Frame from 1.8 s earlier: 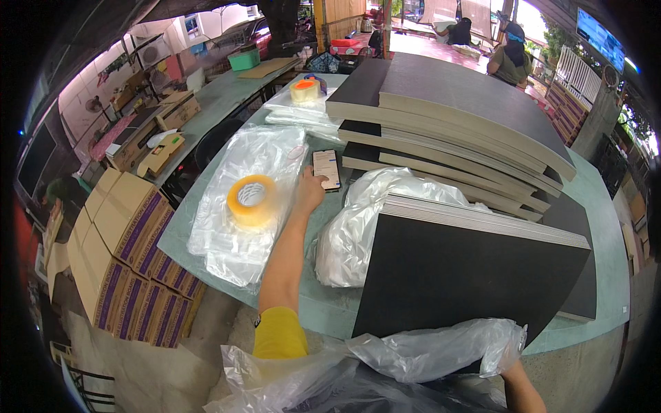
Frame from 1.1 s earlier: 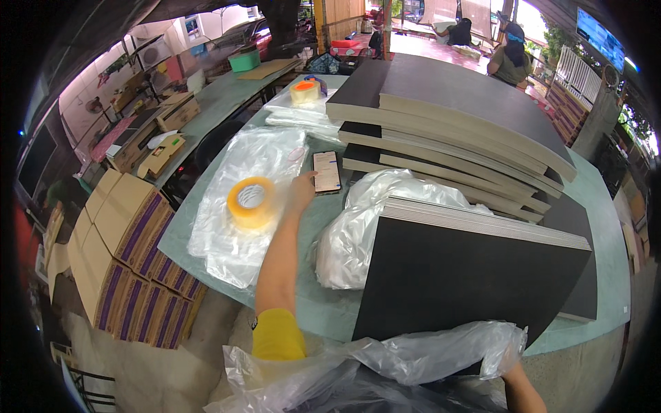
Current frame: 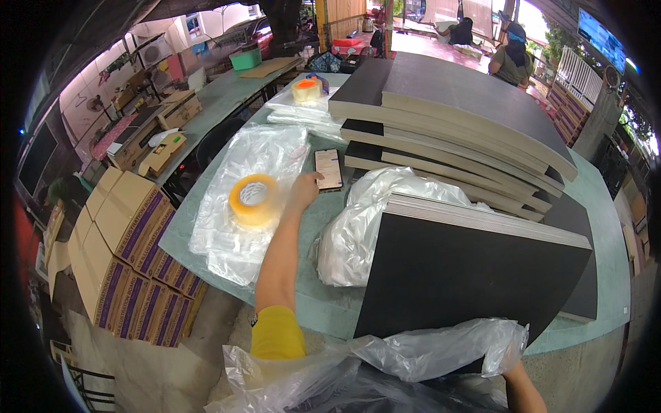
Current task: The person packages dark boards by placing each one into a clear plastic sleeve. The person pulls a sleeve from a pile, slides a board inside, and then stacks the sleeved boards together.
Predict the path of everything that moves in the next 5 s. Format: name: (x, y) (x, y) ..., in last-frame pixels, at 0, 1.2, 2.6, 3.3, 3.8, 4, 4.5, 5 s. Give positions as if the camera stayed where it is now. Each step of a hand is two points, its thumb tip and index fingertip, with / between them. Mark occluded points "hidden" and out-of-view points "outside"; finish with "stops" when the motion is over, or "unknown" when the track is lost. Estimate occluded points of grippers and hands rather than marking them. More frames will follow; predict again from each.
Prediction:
black and white board: (467, 283) (467, 283) (467, 283) (467, 283) (467, 283) (472, 281) (474, 304) (468, 281)
clear plastic sleeve: (446, 348) (447, 349) (447, 349) (448, 344) (449, 346) (455, 345) (459, 369) (458, 348)
left hand: (313, 184)/(321, 179) (322, 181)/(332, 178) (323, 174)/(334, 171) (317, 193)/(323, 184) (330, 194)/(333, 186) (328, 190)/(326, 187) (332, 194)/(330, 190) (336, 200)/(333, 191)
right hand: (481, 355)/(483, 338) (481, 353)/(483, 338) (480, 353)/(483, 336) (487, 346)/(489, 328) (486, 351)/(488, 332) (498, 346)/(501, 328) (519, 344)/(521, 328) (513, 334)/(514, 319)

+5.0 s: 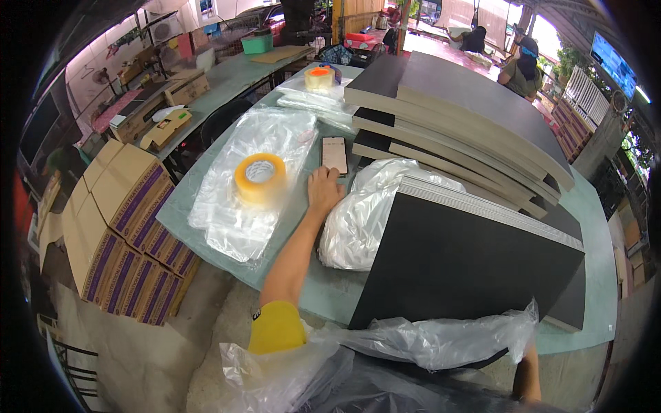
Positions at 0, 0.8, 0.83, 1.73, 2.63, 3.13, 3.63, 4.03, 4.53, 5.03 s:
clear plastic sleeve: (449, 341) (478, 350) (479, 356) (463, 354) (458, 366) (458, 377) (451, 377) (428, 367) (456, 373) (470, 392)
left hand: (340, 186)/(338, 177) (431, 394)/(447, 357) (430, 395)/(446, 364) (331, 169)/(330, 157) (442, 378)/(453, 350) (435, 396)/(444, 373) (457, 362)/(460, 345) (276, 317)/(281, 311) (437, 377)/(427, 373) outside/(467, 406)
right hand: (503, 330)/(505, 316) (485, 336)/(483, 327) (488, 336)/(485, 328) (489, 335)/(493, 329) (467, 350)/(470, 344) (473, 390)/(460, 369) (465, 382)/(463, 373) (548, 345)/(538, 344) (494, 379)/(485, 385) outside

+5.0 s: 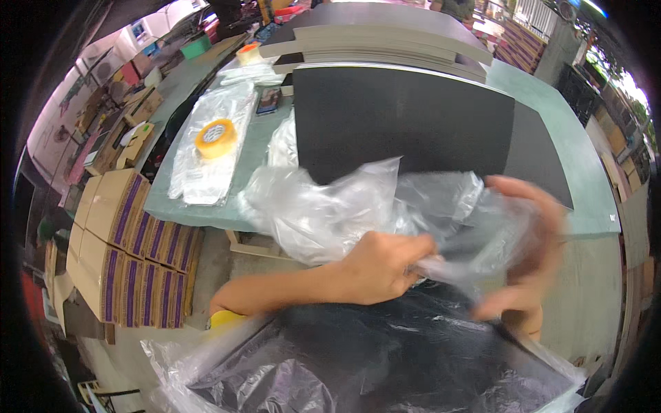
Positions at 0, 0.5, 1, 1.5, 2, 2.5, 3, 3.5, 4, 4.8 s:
black and white board: (398, 145) (398, 145) (398, 145) (398, 145) (396, 180) (422, 221) (384, 254) (443, 288) (398, 309) (389, 344)
clear plastic sleeve: (403, 217) (438, 288) (496, 241) (488, 257) (419, 100) (463, 152) (459, 243) (574, 294) (472, 314) (407, 347)
clear plastic sleeve: hidden hidden hidden hidden (276, 214) (276, 214) hidden hidden hidden (294, 264)
left hand: (422, 273)/(424, 253) (356, 269)/(353, 269) (351, 319)/(352, 312) (303, 289)/(306, 282) (283, 94)/(306, 57) (247, 126)/(255, 91) (313, 256)/(315, 254) (304, 247)/(304, 246) (304, 259)/(304, 259) (295, 245)/(294, 244)
right hand: (464, 269)/(469, 239) (486, 320)/(474, 317) (532, 193)/(531, 168) (599, 213)/(610, 187) (527, 132)/(515, 95) (587, 188)/(577, 158) (456, 282)/(454, 279) (557, 287)/(571, 262) (467, 284)/(470, 258) (469, 272)/(469, 270)

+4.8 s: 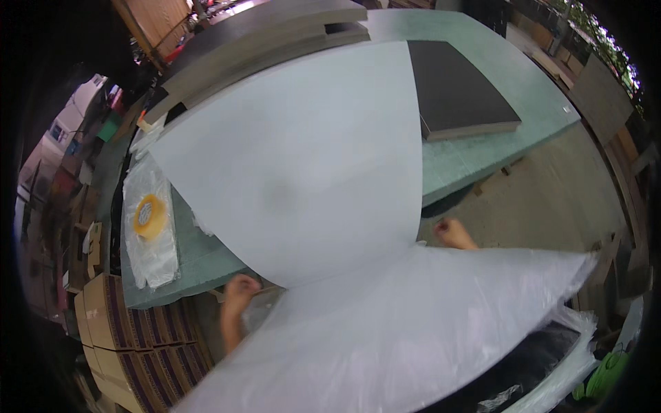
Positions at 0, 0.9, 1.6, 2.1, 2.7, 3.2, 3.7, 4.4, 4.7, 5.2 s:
clear plastic sleeve: (263, 305) (301, 246) (290, 237) (309, 229) (331, 263) (320, 318) (396, 196) (312, 221) (285, 199) (268, 134)
left hand: (254, 288)/(254, 287) (297, 219)/(302, 208) (317, 249)/(307, 254) (340, 268)/(329, 254) (250, 273)/(256, 258) (215, 356)/(234, 352) (266, 326)/(261, 318) (203, 271)/(200, 265) (178, 291)/(179, 283) (152, 196)/(151, 142)
right hand: (435, 228)/(434, 226) (312, 254)/(311, 239) (315, 224)/(334, 238) (343, 224)/(341, 206) (400, 278)/(390, 281) (442, 286)/(441, 286) (469, 131)/(462, 112) (466, 158)/(453, 133) (464, 90)/(453, 71) (434, 71)/(399, 42)

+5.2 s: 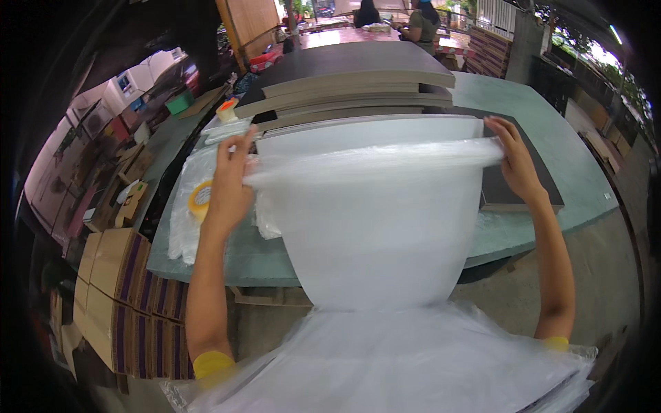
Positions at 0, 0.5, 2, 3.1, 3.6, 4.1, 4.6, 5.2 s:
black and white board: (374, 212) (403, 230) (384, 364) hidden (378, 364) (414, 368) stops
clear plastic sleeve: (374, 170) (455, 195) (379, 358) hidden (377, 361) (414, 368) stops
clear plastic sleeve: hidden hidden hidden (253, 171) (257, 188) (282, 105) (331, 285) (317, 272)
left hand: (239, 181)/(259, 134) (224, 218)/(232, 201) (291, 207)/(288, 204) (241, 147)/(244, 147) (260, 148)/(257, 148) (258, 92)/(260, 77) (344, 322)/(343, 317) (368, 291)/(374, 241)
right hand: (506, 154)/(486, 123) (542, 200)/(529, 177) (424, 321)/(419, 312) unknown

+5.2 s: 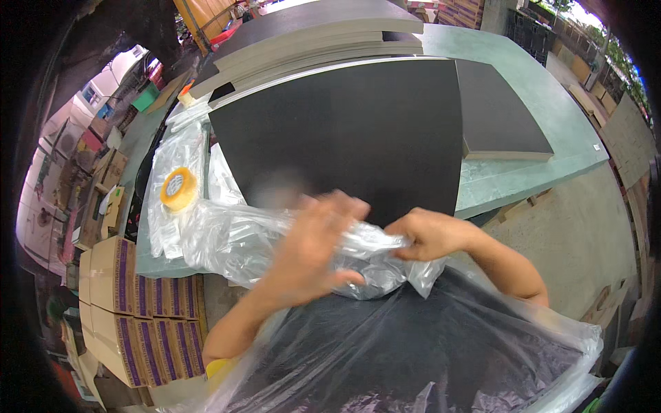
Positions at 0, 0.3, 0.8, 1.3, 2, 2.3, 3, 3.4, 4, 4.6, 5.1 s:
clear plastic sleeve: (289, 248) (348, 218) (343, 215) (328, 207) (277, 226) (326, 211) (278, 232) (270, 211) (295, 238) (327, 188) (303, 192)
left hand: (348, 262)/(344, 205) (315, 199)/(321, 215) (296, 205)/(284, 201) (371, 237)/(378, 214) (352, 252)/(340, 243) (213, 289)/(211, 284) (381, 232)/(372, 235) (220, 223)/(211, 213) (343, 290)/(350, 286) (283, 270)/(278, 262) (251, 287)/(254, 274)
right hand: (403, 251)/(394, 240) (427, 276)/(400, 244) (400, 221)/(392, 215) (383, 211)/(374, 216) (383, 221)/(374, 218) (464, 165)/(452, 162) (375, 211)/(371, 223) (408, 213)/(412, 222) (409, 342)/(412, 339) (473, 153)/(464, 135) (487, 162)/(482, 146)

